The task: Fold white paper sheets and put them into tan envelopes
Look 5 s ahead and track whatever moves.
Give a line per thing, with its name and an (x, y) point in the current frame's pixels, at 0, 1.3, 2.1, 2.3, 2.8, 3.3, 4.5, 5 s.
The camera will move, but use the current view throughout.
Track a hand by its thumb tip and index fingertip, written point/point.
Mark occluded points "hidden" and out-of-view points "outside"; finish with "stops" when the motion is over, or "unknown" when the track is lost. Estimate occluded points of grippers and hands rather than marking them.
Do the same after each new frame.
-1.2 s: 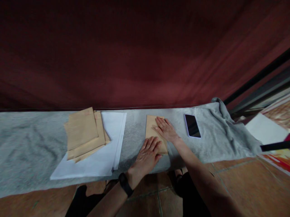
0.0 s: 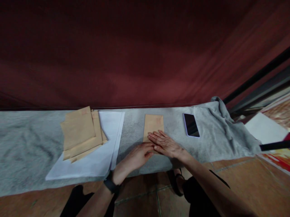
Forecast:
tan envelope: (154, 133) (155, 134) (154, 134) (154, 134) (154, 133) (154, 134) (154, 132) (175, 118)
left hand: (152, 153)/(158, 152) (155, 144)/(157, 135) (159, 157)/(158, 143) (158, 156)/(158, 143) (155, 154)/(157, 141) (150, 154)/(156, 142) (151, 145)/(146, 131) (156, 142)/(156, 139)
right hand: (154, 148)/(148, 138) (159, 130)/(157, 122) (158, 133)/(156, 123) (158, 136)/(156, 125) (157, 142)/(153, 132) (158, 157)/(153, 141) (153, 153)/(151, 142) (181, 129)/(180, 135)

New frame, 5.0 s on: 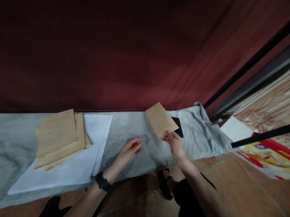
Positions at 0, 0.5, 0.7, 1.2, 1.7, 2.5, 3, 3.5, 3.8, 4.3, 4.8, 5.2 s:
tan envelope: (161, 121) (161, 127) (163, 127) (164, 128) (162, 129) (163, 128) (163, 128) (161, 129) (161, 129) (163, 129) stops
left hand: (143, 144)/(143, 141) (144, 145)/(144, 143) (144, 145)/(144, 143) (143, 146)/(144, 144) (144, 147)/(144, 145) (144, 147)/(144, 144) (143, 147)/(144, 145) (142, 147)/(144, 145) (142, 147)/(145, 145) (139, 147)/(142, 145) (105, 142)/(101, 136) (102, 146)/(102, 142)
right hand: (165, 131)/(165, 136) (162, 142)/(165, 143) (164, 143)/(167, 143) (167, 144)/(170, 145) (164, 145)/(166, 145) (164, 148)/(162, 149) (173, 142)/(174, 141) (174, 142)/(176, 143) (157, 144)/(155, 138) (156, 136)/(154, 132) (146, 139)/(143, 135) (142, 141)/(137, 136)

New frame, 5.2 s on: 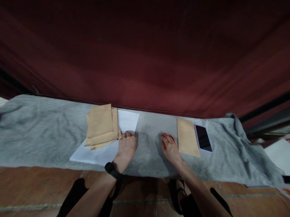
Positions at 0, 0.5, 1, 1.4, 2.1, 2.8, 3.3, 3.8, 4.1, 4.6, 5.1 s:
white paper sheet: (122, 136) (119, 136) (119, 136) (119, 136) (120, 134) (148, 139) (159, 136) (156, 139) stops
left hand: (130, 139)/(130, 136) (127, 137)/(123, 134) (126, 137)/(127, 137) (126, 136)/(125, 135) (134, 131)/(133, 133) (156, 136)/(157, 139) (149, 142)/(149, 135) (143, 143)/(142, 133) (151, 144)/(152, 135) (151, 141)/(152, 131) (147, 138)/(143, 129)
right hand: (164, 143)/(160, 137) (164, 143)/(159, 137) (164, 143)/(159, 137) (164, 143)/(159, 137) (161, 142)/(157, 137) (161, 144)/(158, 140) (169, 144)/(167, 142) unknown

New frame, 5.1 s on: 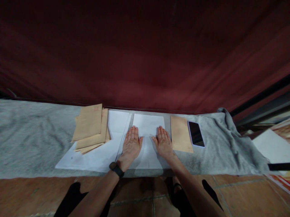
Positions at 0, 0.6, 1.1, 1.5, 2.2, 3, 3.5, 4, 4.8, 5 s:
left hand: (140, 138)/(136, 129) (137, 138)/(134, 129) (136, 137)/(131, 129) (137, 136)/(132, 128) (145, 142)/(145, 132) (134, 140)/(134, 133) (133, 139)/(132, 129) (132, 138)/(133, 134) (133, 138)/(129, 144) (133, 140)/(130, 144)
right hand: (154, 138)/(158, 129) (156, 139)/(161, 129) (156, 139)/(161, 130) (156, 139)/(160, 130) (148, 145)/(148, 135) (156, 145)/(159, 135) (165, 146)/(158, 136) (165, 147)/(158, 140) (165, 142)/(167, 131) (166, 144)/(164, 134)

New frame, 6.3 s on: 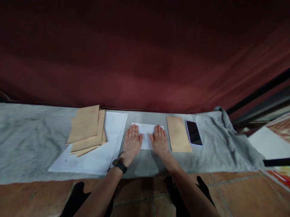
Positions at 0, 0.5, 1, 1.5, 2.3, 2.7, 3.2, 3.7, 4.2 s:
left hand: (141, 136)/(137, 127) (139, 137)/(135, 128) (143, 142)/(143, 132) (133, 134)/(131, 127) unknown
right hand: (150, 135)/(156, 127) (153, 138)/(159, 128) (148, 142)/(151, 132) (149, 141)/(155, 131) (152, 142)/(156, 132) (152, 142)/(155, 133) (149, 142)/(151, 133) (150, 138)/(152, 130) (153, 137)/(159, 129)

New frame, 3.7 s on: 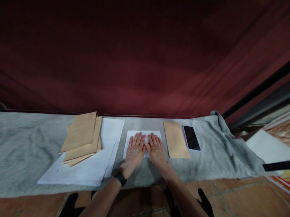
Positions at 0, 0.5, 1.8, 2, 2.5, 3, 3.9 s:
left hand: (143, 145)/(144, 137) (139, 143)/(135, 134) (143, 146)/(143, 137) (143, 145)/(145, 136) (143, 142)/(140, 133) (140, 145)/(137, 135) (146, 157)/(145, 144)
right hand: (147, 144)/(149, 136) (150, 143)/(157, 134) (148, 143)/(148, 136) (146, 142)/(145, 135) (149, 142)/(153, 133) (151, 144)/(156, 134) (149, 156)/(152, 142)

